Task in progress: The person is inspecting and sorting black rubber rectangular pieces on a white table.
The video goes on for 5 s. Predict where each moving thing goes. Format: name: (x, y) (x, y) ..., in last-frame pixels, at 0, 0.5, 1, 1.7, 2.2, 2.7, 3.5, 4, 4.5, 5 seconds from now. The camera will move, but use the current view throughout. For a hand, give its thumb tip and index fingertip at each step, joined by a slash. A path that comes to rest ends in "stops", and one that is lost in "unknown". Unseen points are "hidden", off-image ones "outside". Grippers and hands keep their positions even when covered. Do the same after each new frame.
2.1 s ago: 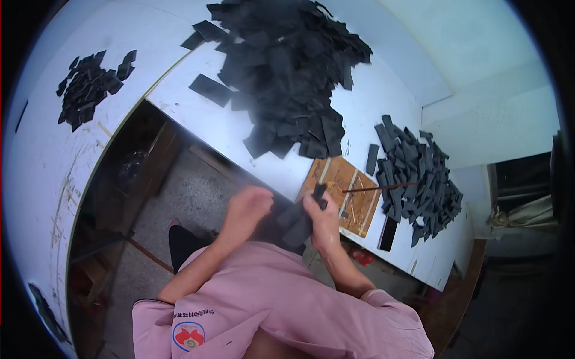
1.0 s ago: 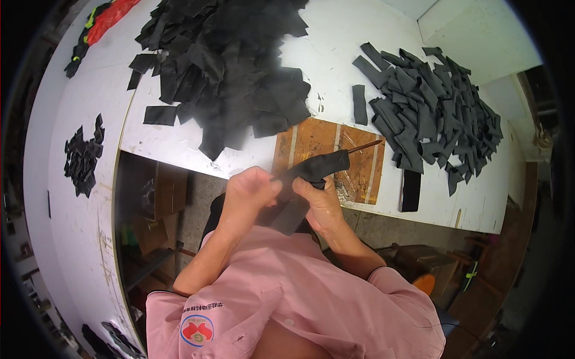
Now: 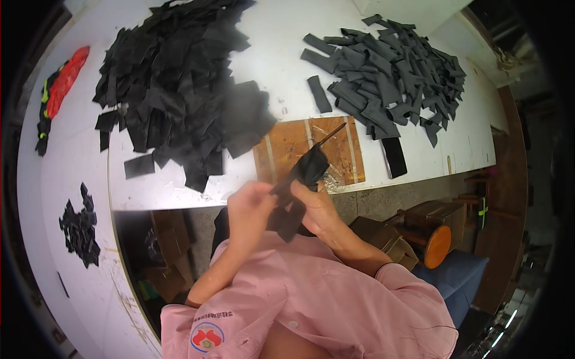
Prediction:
dark grey rectangular sleeve: (291, 220) (335, 205) (335, 204) (342, 203) (356, 171) (331, 165) (351, 145) (338, 150) (334, 158) (329, 158)
black rectangular piece: (305, 171) (310, 172) (308, 155) (330, 212) (342, 146) (315, 140) (324, 136) (320, 132) (330, 138) (317, 138)
left hand: (274, 197)/(273, 194) (306, 195)/(304, 196) (319, 184)/(317, 171) (331, 212)/(348, 184) (336, 138)/(338, 124) (300, 131)/(308, 121) (310, 126)/(312, 128) (329, 140)/(325, 123) (338, 145)/(329, 144) (307, 131)/(312, 128)
right hand: (296, 179)/(293, 179) (315, 198)/(320, 187) (329, 183)/(331, 175) (336, 185)/(332, 188) (357, 129)/(353, 139) (324, 128)/(325, 137) (330, 143)/(331, 124) (323, 147)/(331, 143) (318, 152)/(322, 151) (311, 152)/(323, 151)

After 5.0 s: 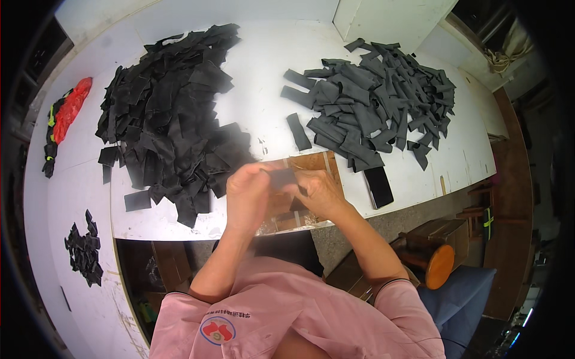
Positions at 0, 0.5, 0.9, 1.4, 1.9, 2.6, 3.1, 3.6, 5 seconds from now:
dark grey rectangular sleeve: (300, 196) (308, 199) (327, 199) (249, 219) (201, 203) (238, 210) (269, 235) (282, 231) (309, 191)
black rectangular piece: (282, 179) (294, 168) hidden hidden hidden hidden hidden hidden hidden
black rectangular piece: hidden hidden (230, 157) (219, 188) (200, 175) (219, 199) (245, 186) (273, 235) (297, 177)
left hand: (265, 176)/(271, 172) (274, 181)/(276, 176) (222, 149)/(212, 147) (213, 165)/(212, 163) (182, 182)/(189, 171) (220, 205)/(218, 206) (247, 218)/(242, 204) (263, 232)/(269, 210) (285, 180)/(291, 172)
right hand: (281, 191)/(295, 188) (291, 185)/(299, 178) (320, 165)/(319, 161) (236, 201)/(238, 191) (202, 163)/(205, 167) (221, 212)/(228, 203) (257, 214)/(259, 212) (274, 209)/(276, 215) (296, 171)/(295, 172)

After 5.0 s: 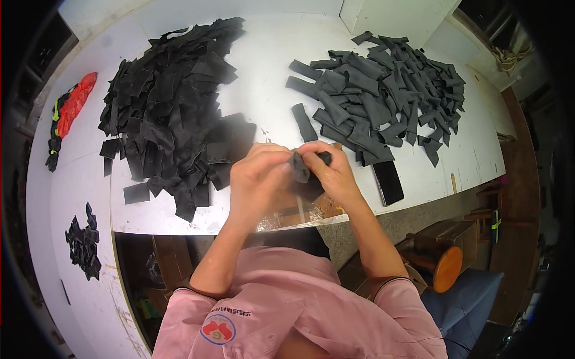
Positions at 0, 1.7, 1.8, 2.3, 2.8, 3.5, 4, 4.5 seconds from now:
dark grey rectangular sleeve: (313, 184) (299, 189) (300, 189) (301, 187) (302, 188) (321, 212) (283, 239) (268, 234)
black rectangular piece: (299, 168) (285, 170) (286, 169) (290, 167) (287, 169) hidden hidden hidden
black rectangular piece: hidden hidden hidden hidden hidden (237, 150) (231, 154) (255, 201)
left hand: (286, 171)/(293, 161) (278, 165)/(281, 156) (275, 164)/(279, 155) (282, 161)/(283, 155) (280, 166)/(282, 155) (241, 155)/(232, 143) (233, 134)/(226, 135) (253, 205)/(254, 207)
right hand: (299, 161)/(298, 163) (286, 182)/(301, 179) (286, 182)/(302, 179) (289, 182)/(296, 174) (287, 184)/(299, 179) (311, 180)/(308, 178) (268, 217)/(265, 217) (258, 207)/(261, 201)

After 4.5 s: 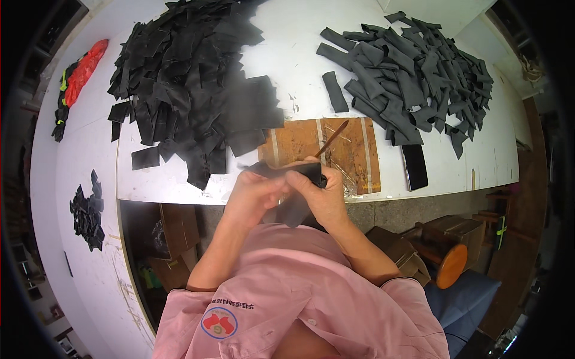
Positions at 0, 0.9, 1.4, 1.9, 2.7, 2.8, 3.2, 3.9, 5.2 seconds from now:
dark grey rectangular sleeve: (295, 208) (331, 197) (318, 208) (328, 197) (353, 163) (341, 165) (336, 166) (341, 162) (337, 160)
black rectangular piece: (283, 171) (301, 161) (312, 160) (318, 194) (327, 130) (324, 130) (318, 144) (324, 133) (316, 134)
left hand: (280, 175)/(280, 177) (304, 183)/(302, 184) (303, 183)/(300, 170) (304, 190)/(314, 166) (306, 115)/(333, 104) (302, 121)/(321, 113) (304, 135)/(317, 123) (332, 144)/(331, 129) (293, 120)/(305, 118)
right hand: (287, 178)/(290, 171) (304, 199)/(311, 180) (311, 184)/(312, 181) (322, 170)/(323, 180) (343, 115)/(342, 130) (333, 122)/(332, 135) (323, 129)/(320, 139) (329, 150)/(332, 138) (321, 153)/(340, 155)

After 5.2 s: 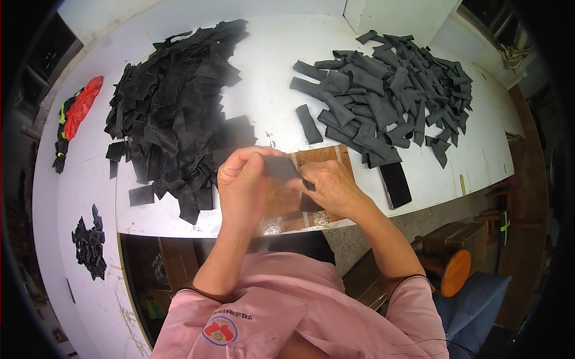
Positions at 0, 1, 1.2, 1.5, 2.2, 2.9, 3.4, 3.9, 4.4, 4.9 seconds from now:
black rectangular piece: hidden (318, 203) (319, 200) (317, 200) (293, 193) (297, 220) (302, 191) (287, 164) (291, 169) (274, 193)
left hand: (253, 159)/(265, 155) (293, 213)/(291, 212) (284, 216)/(288, 210) (287, 214)/(289, 210) (283, 203)/(281, 198) (288, 225)/(295, 201) (293, 200)/(290, 194) (263, 158)/(282, 141) (284, 158)/(286, 138) (252, 162)/(280, 131)
right hand: (291, 184)/(311, 183) (311, 201)/(305, 200) (310, 201)/(305, 200) (308, 201)/(305, 202) (300, 205)/(300, 201) (303, 204)/(301, 209) (304, 189)/(310, 191) (299, 145)/(300, 165) (291, 150)/(303, 147) (296, 155)/(308, 167)

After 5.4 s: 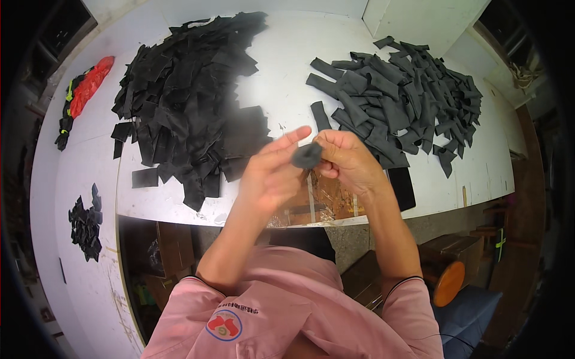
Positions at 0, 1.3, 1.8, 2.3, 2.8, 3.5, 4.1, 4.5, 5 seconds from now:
black rectangular piece: hidden hidden hidden hidden (242, 152) (268, 158) (279, 174) (282, 177) (273, 184)
left hand: (287, 148)/(307, 133) (311, 164)/(310, 154) (298, 153)/(302, 144) (284, 153)/(288, 151) (244, 149)/(241, 140) (259, 168)/(257, 168) (241, 184)/(249, 179) (259, 194)/(261, 192) (277, 206)/(277, 205)
right hand: (316, 139)/(319, 157) (304, 179)/(316, 173) (305, 171)/(317, 170) (303, 179)/(317, 179) (326, 176)/(317, 182) (260, 184)/(255, 181) (272, 174)/(267, 174) (276, 179)/(270, 178) (285, 206)/(286, 198)

